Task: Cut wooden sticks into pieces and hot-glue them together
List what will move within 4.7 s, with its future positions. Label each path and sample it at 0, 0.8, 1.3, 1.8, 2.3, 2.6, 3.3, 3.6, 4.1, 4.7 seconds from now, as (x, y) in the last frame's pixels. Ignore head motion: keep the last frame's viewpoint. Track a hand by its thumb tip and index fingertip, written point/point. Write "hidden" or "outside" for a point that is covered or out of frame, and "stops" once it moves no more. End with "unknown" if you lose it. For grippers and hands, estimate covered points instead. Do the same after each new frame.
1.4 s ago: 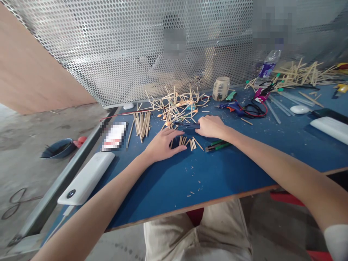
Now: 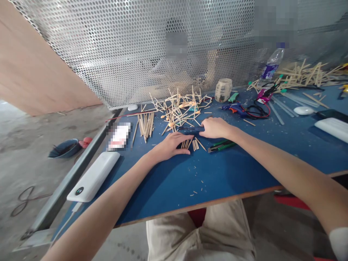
dark blue cutting shears: (193, 131) (194, 131) (195, 131) (199, 123) (200, 121) (198, 114) (192, 128) (199, 112) (199, 116) (197, 124)
medium-length wooden stick: hidden hidden hidden hidden hidden hidden (171, 123) (172, 118) (182, 122) (184, 129)
left hand: (191, 154)/(195, 138) (191, 157)/(190, 137) (180, 153)/(183, 136) (185, 154)/(185, 136) (187, 146)/(185, 137) (190, 144)/(186, 128) (178, 130)/(179, 133) (169, 127)/(174, 130) (177, 133)/(180, 135) (183, 136)/(186, 139)
right hand: (200, 133)/(204, 130) (200, 134)/(204, 131) (202, 136)/(206, 132) (204, 128)/(205, 126) (203, 130)/(209, 133) (196, 129)/(199, 132) (192, 137)/(192, 137) (201, 124)/(200, 123) (201, 125)/(201, 124) (201, 131)/(200, 128)

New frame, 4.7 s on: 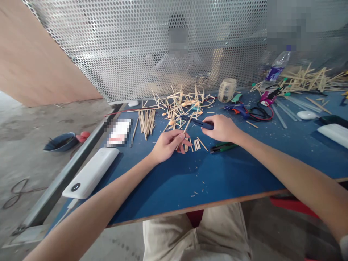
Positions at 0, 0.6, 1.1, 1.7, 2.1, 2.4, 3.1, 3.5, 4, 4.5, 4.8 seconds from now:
dark blue cutting shears: (200, 123) (200, 123) (200, 123) (201, 124) (200, 121) (201, 115) (206, 119) (206, 124) (221, 131) (223, 133) (223, 133)
green utility knife: (223, 147) (223, 147) (223, 147) (223, 147) (223, 147) (223, 147) (223, 147) (223, 147) (223, 147) (229, 153) (240, 151)
medium-length wooden stick: (186, 128) (187, 127) (187, 128) (187, 128) (187, 128) (185, 127) (180, 125) (176, 126) (174, 127) (174, 129) (175, 131)
left hand: (185, 135)/(188, 139) (188, 137)/(189, 140) (188, 138)/(189, 141) (187, 140)/(192, 140) (188, 139)/(190, 142) (186, 137)/(188, 140) (184, 135)/(186, 133) (181, 132)/(181, 130) (180, 133)/(179, 132) (180, 134)/(179, 134) (177, 132)/(176, 134)
right hand: (203, 130)/(203, 128) (203, 130)/(205, 131) (203, 130)/(204, 129) (197, 130)/(209, 132) (196, 127)/(209, 129) (202, 118)/(216, 127) (202, 123)/(212, 125) (203, 129)/(213, 126) (220, 137)/(217, 125) (234, 153)/(228, 146) (244, 152)/(239, 146)

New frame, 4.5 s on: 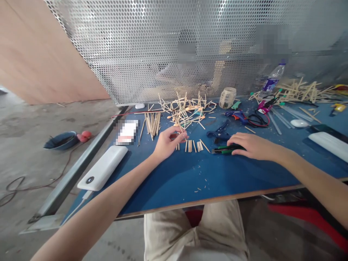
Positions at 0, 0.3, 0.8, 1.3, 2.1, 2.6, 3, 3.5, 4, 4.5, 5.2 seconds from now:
green utility knife: (229, 150) (238, 149) (233, 150) (199, 150) (195, 155) (195, 156) (199, 155) (200, 156) (210, 153) (203, 157) (201, 161)
medium-length wooden stick: (181, 130) (182, 132) (186, 151) (186, 151) (187, 154) (187, 154) (187, 154) (188, 154) (193, 150) (188, 160) (187, 161)
left hand: (186, 135)/(185, 135) (184, 133)/(182, 134) (190, 153)/(188, 154) (191, 153)/(187, 156) (193, 157)/(187, 161) (193, 157)/(187, 162) (193, 157)/(187, 161) (194, 156)/(188, 161) (192, 151)/(199, 148) (191, 161)/(192, 160) (191, 163)/(186, 161)
right hand: (233, 153)/(228, 148) (243, 153)/(238, 149) (236, 155)/(227, 151) (207, 161)/(204, 155) (207, 164)/(202, 159) (208, 163)/(198, 157) (212, 156)/(201, 155) (210, 160)/(202, 156) (214, 163)/(211, 156) (211, 164)/(207, 157) (208, 166)/(205, 160)

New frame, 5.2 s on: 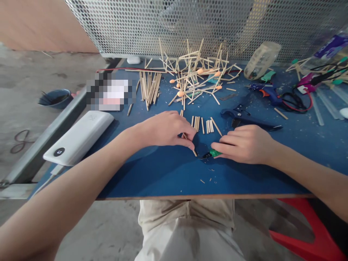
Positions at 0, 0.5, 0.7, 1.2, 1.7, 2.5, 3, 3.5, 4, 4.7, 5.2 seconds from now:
green utility knife: (216, 153) (213, 151) (216, 149) (222, 144) (253, 97) (234, 107) (248, 97) stops
medium-length wooden stick: (190, 144) (190, 144) (191, 144) (191, 144) (199, 121) (178, 129) (184, 126) (180, 126) (166, 133) (176, 132) (176, 132)
left hand: (195, 149)/(188, 144) (195, 150)/(188, 145) (195, 150)/(188, 146) (195, 149)/(191, 144) (198, 126)/(195, 129) (187, 111)/(180, 117) (174, 116)/(168, 118) (173, 127)/(178, 125) (165, 125)/(169, 128) (194, 136)/(200, 112) (196, 135)/(201, 112)
right hand: (218, 156)/(214, 147) (215, 154)/(212, 145) (218, 150)/(216, 142) (221, 147)/(218, 139) (246, 102)/(243, 93) (231, 114)/(221, 102) (218, 128)/(210, 117) (224, 117)/(214, 115) (209, 131)/(204, 114) (198, 135)/(201, 119) (195, 135)/(198, 119)

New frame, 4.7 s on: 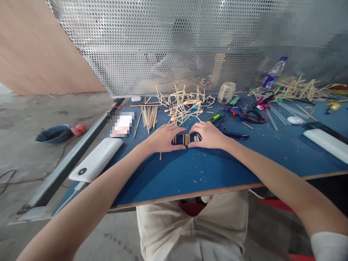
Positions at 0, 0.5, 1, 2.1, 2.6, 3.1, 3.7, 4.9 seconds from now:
short wooden stick: hidden hidden hidden (175, 135) (176, 135) (177, 134) (179, 129) (194, 126)
left hand: (186, 148)/(188, 131) (187, 147)/(189, 131) (187, 148)/(189, 129) (179, 144)/(175, 131) (178, 145)/(177, 131) (177, 145)/(177, 131) (182, 141)/(179, 123) (154, 124)/(150, 126)
right hand: (189, 147)/(190, 135) (186, 147)/(188, 136) (187, 147)/(187, 136) (188, 148)/(187, 136) (188, 148)/(186, 135) (188, 148)/(186, 135) (189, 136)/(186, 131) (194, 125)/(190, 126)

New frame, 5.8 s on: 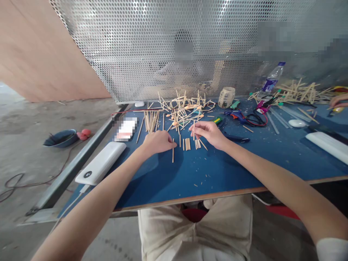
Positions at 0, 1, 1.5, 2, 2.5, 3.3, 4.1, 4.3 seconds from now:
medium-length wooden stick: (173, 151) (181, 150) stops
long wooden stick: (163, 122) (163, 122) (163, 122) (163, 122) (164, 120) (165, 108) (190, 107) (189, 107)
left hand: (176, 144)/(171, 147) (182, 143)/(179, 141) (186, 151)/(186, 130) (187, 151)/(188, 132) (171, 130)/(169, 129) (163, 121)/(164, 125) (193, 136)/(193, 134) (192, 136)/(192, 134)

